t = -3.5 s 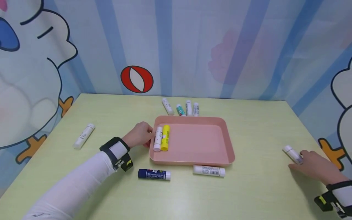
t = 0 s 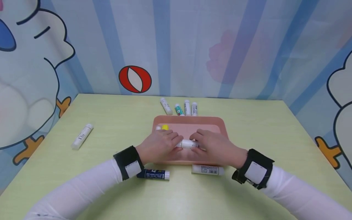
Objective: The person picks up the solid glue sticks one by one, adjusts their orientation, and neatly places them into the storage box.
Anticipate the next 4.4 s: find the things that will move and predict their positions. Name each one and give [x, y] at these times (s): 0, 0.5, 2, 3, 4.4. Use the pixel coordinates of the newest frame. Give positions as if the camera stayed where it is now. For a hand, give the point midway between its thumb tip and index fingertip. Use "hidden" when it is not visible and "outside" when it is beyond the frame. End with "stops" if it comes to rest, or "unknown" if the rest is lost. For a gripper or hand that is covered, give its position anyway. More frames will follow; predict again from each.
white glue stick: [190, 144] [182, 124] [190, 122] [175, 135] hidden
left hand: [181, 143] [177, 132] [169, 128] [156, 135] unknown
right hand: [190, 142] [202, 114] [193, 115] [175, 123] unknown

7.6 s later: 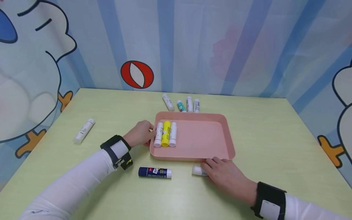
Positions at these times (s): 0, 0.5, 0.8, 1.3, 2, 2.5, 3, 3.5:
white glue stick with barcode: [207, 172] [202, 165] [203, 146] [194, 134] [186, 132] [182, 134] stops
right hand: [203, 166] [197, 161] [198, 145] [188, 131] [182, 130] [180, 132] [179, 132] [184, 125]

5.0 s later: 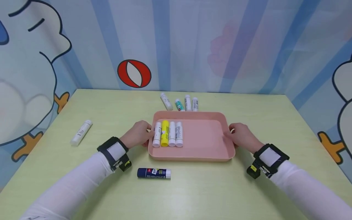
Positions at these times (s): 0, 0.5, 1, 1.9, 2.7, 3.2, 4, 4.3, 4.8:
dark blue glue stick: [154, 174] [154, 174] [154, 174] [154, 173] [159, 168] [168, 152] [183, 136] [187, 137] [190, 144]
left hand: [156, 131] [156, 132] [151, 154] [151, 169] [156, 164] [163, 149] [178, 135] [181, 136] [184, 140]
right hand: [221, 132] [222, 133] [222, 133] [222, 133] [221, 133] [224, 119] [190, 131] [187, 139] [189, 144]

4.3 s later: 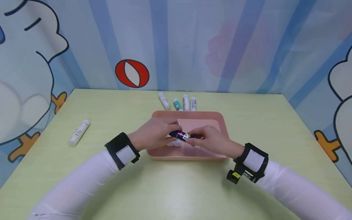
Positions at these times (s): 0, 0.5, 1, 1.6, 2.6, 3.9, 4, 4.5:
dark blue glue stick: [185, 137] [188, 143] [191, 141] [198, 128] [190, 133] [185, 134] stops
left hand: [179, 136] [182, 140] [174, 134] [153, 123] [155, 130] stops
right hand: [185, 138] [187, 143] [190, 142] [196, 130] [188, 133] [185, 130] [186, 124] unknown

